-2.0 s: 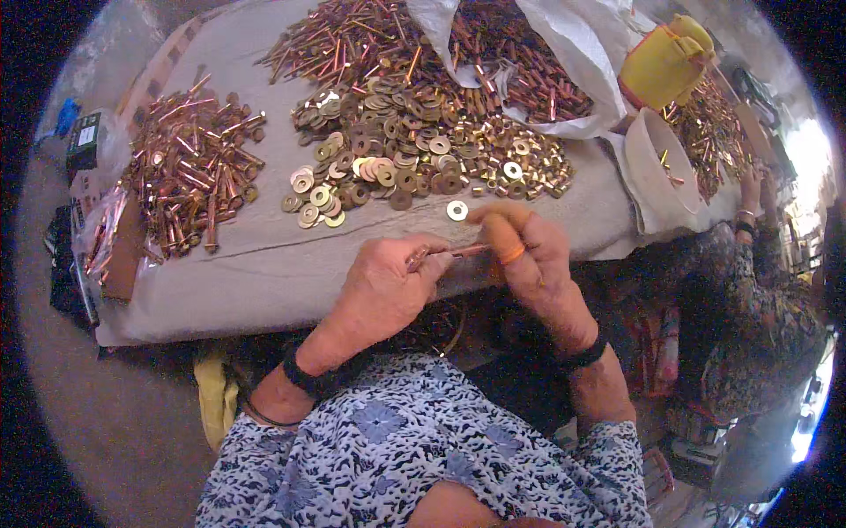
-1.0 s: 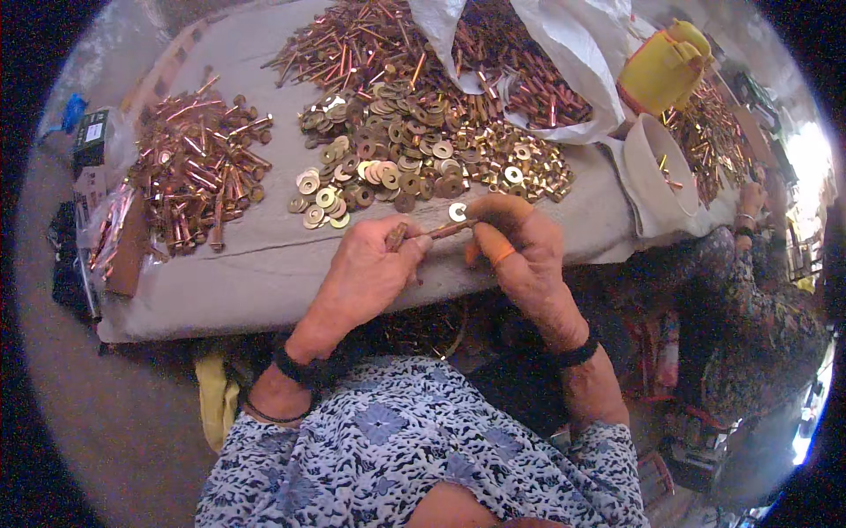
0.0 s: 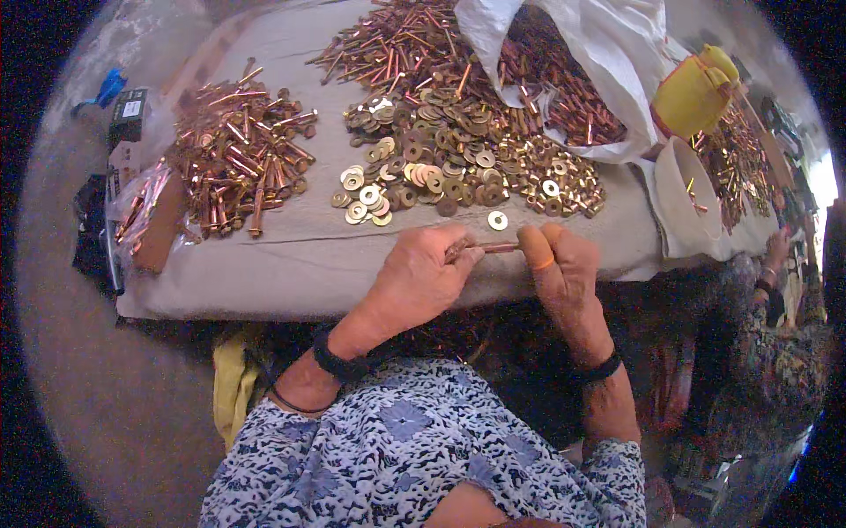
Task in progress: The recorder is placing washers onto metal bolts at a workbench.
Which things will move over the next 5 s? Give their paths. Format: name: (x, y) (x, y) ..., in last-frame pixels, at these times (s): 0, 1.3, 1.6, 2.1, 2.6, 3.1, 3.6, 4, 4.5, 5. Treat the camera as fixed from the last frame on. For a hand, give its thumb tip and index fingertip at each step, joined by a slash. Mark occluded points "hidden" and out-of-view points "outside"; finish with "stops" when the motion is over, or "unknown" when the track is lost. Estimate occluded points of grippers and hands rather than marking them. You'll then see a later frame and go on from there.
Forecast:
bolt with copper sleeve: (492, 247) (482, 219) (471, 210) (491, 231) (480, 245) hidden hidden hidden hidden hidden
long brass bolt: hidden hidden hidden hidden hidden hidden (476, 252) (479, 247) (472, 220) (484, 228)
shiny brass washer: (498, 220) (498, 220) (498, 220) (498, 220) (498, 220) (493, 229) (487, 238) (485, 242) (472, 225) (476, 239)
left hand: (475, 255)/(465, 251) (459, 223)/(460, 234) (458, 223)/(457, 233) (472, 240)/(465, 239) (461, 256)/(459, 261) (218, 116)/(221, 108) (485, 261)/(485, 275) (485, 257)/(476, 276) (465, 233)/(473, 239) (470, 239)/(477, 250)
right hand: (518, 238)/(526, 249) (553, 219)/(538, 197) (527, 230)/(526, 208) (529, 210)/(529, 222) (514, 233)/(516, 241) (498, 224)/(505, 221) (494, 238)/(496, 232) (492, 254)/(493, 240) (550, 171)/(542, 148) (561, 184)/(553, 169)

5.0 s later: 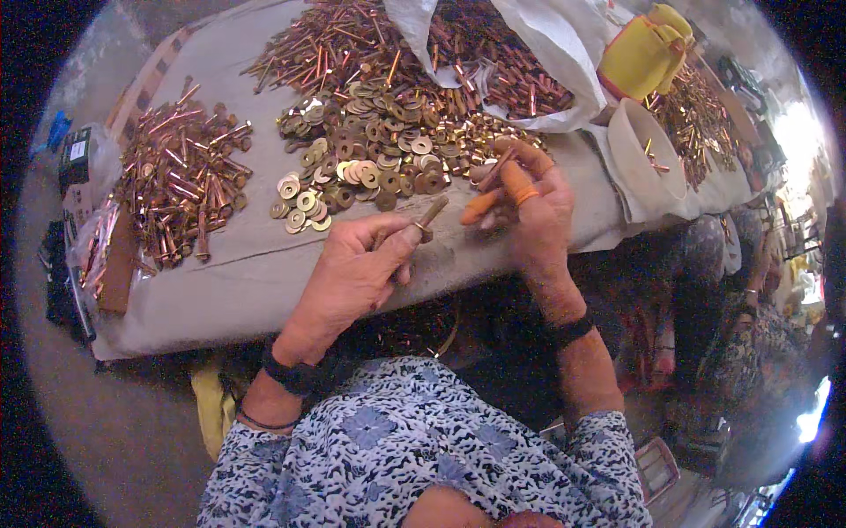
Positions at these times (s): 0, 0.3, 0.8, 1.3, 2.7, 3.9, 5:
long brass bolt: (428, 218) (439, 226) (436, 241) (404, 220) (396, 224) (410, 226) (399, 200)
copper anchor sleeve: (496, 170) (491, 181) (453, 240) (413, 216) (400, 222) (414, 223) (405, 196)
left hand: (414, 232)/(425, 242) (424, 238)/(425, 252) (422, 240)/(431, 245) (391, 227)/(395, 235) (380, 225)/(380, 233) (386, 230)/(389, 232) (387, 212)/(395, 222)
right hand: (507, 161)/(499, 146) (503, 173)/(491, 155) (436, 254)/(450, 244) (447, 185)/(454, 174) (425, 227)/(424, 206) (438, 221)/(460, 217) (475, 223)/(463, 194)

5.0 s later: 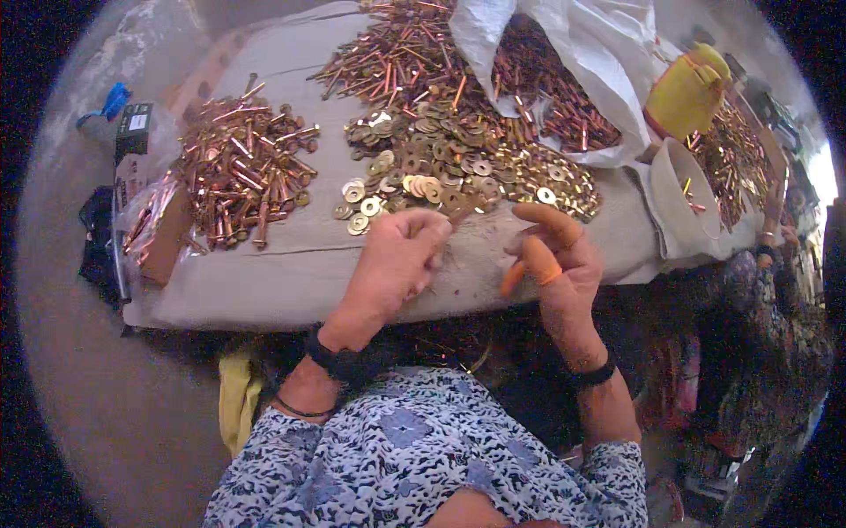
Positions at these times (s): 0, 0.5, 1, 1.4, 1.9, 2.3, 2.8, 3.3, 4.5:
long brass bolt: (456, 216) (483, 247) (485, 248) hidden hidden hidden hidden hidden hidden
long brass bolt: hidden hidden hidden hidden hidden (458, 246) (449, 216) (451, 221) (463, 243)
copper anchor sleeve: (461, 214) (487, 247) (491, 246) hidden hidden hidden hidden hidden hidden
copper anchor sleeve: hidden hidden hidden hidden hidden hidden hidden (558, 164) (501, 235)
flat brass washer: hidden hidden hidden hidden hidden (463, 242) (447, 222) (443, 229) (445, 246)
left hand: (445, 226)/(450, 237) (472, 254)/(471, 262) (463, 255)/(463, 261) (216, 132)/(235, 136) (446, 248)/(453, 267) (449, 254)/(453, 267) (437, 231)/(452, 232) (431, 235)/(441, 243) (437, 251)/(436, 248)
right hand: (525, 244)/(516, 217) (515, 233)/(514, 243) (533, 227)/(535, 249) (493, 211)/(493, 194) (486, 221)/(485, 209) (472, 256)/(467, 232) (567, 155)/(572, 140) (565, 186)/(566, 174) (526, 244)/(509, 224)

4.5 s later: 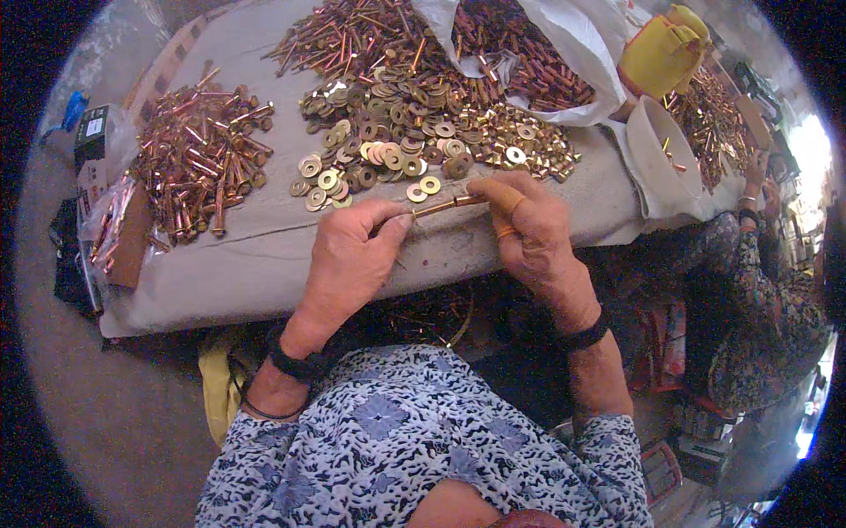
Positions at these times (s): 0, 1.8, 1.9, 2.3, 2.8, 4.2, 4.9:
long brass bolt: (430, 210) (441, 219) (441, 219) (443, 216) (445, 219) (448, 210) (459, 215)
copper anchor sleeve: (471, 199) (449, 215) (449, 215) (448, 214) (451, 216) (453, 207) (464, 213)
left hand: (403, 220)/(402, 218) (430, 226)/(430, 227) (430, 226)/(430, 227) (427, 224)/(424, 227) (430, 226)/(426, 234) (432, 216)/(431, 234) (439, 225)/(440, 242)
right hand: (498, 207)/(478, 187) (482, 219)/(476, 202) (482, 218)/(475, 200) (479, 214)/(472, 198) (473, 210)/(477, 204) (483, 199)/(484, 193) (497, 194)/(504, 210)

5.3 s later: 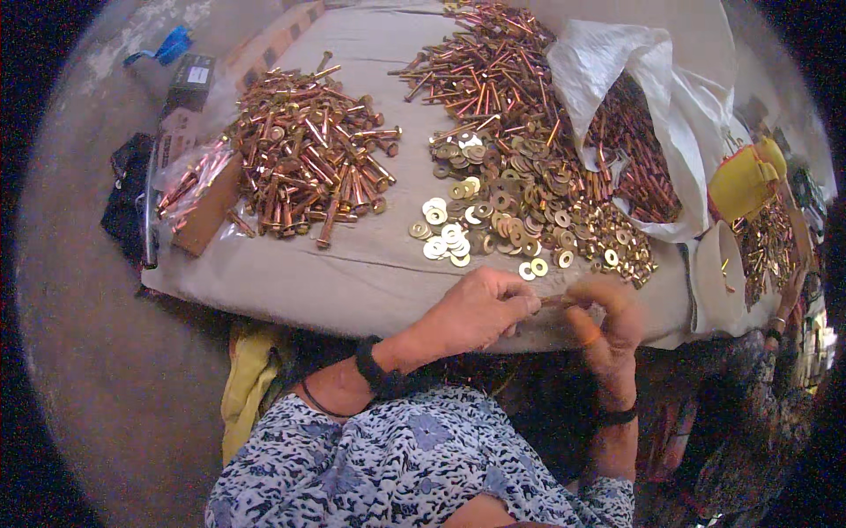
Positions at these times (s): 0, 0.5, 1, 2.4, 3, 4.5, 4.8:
handful of long bolts: hidden hidden hidden hidden hidden (431, 96) (457, 117)
left hand: (535, 305)/(530, 319) (293, 51)/(279, 44) (414, 81)/(408, 50) (436, 85)/(435, 58) (441, 89)/(441, 69) (451, 86)/(436, 89) (481, 128)/(473, 121)
right hand: (584, 298)/(585, 313) (561, 297)/(563, 307) (550, 310)/(555, 304) (541, 310)/(549, 297) stops

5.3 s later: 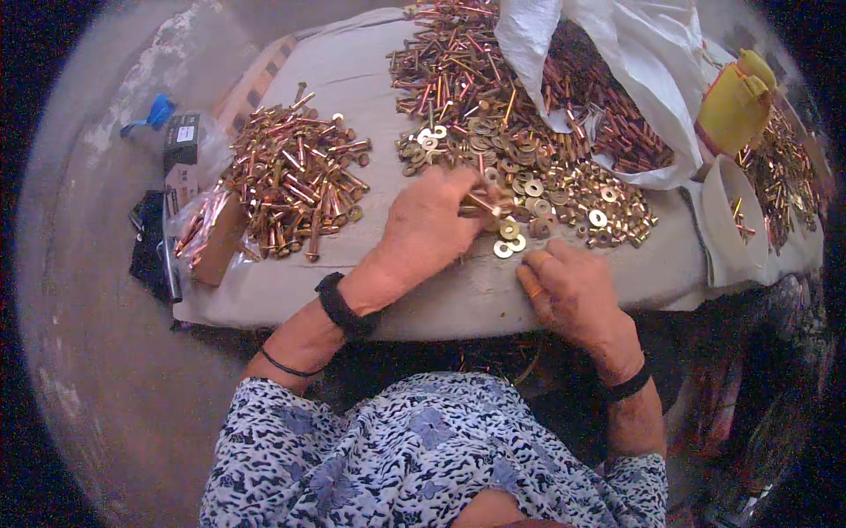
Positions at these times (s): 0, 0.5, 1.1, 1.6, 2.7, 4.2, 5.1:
handful of long bolts: (481, 203) (506, 226) (498, 226) (475, 249) (475, 249) (462, 269) (476, 272)
left hand: (478, 215)/(476, 183) (490, 234)/(486, 210) (480, 228)/(480, 213) (441, 232)/(423, 241) (435, 283)/(433, 273) (455, 294)/(460, 299) (463, 294)/(460, 302)
right hand: (530, 274)/(535, 266) (518, 265)/(536, 265) (511, 267)/(529, 259) (515, 267)/(523, 255) (522, 273)/(516, 258) (553, 267)/(556, 239) (508, 281)/(510, 261)

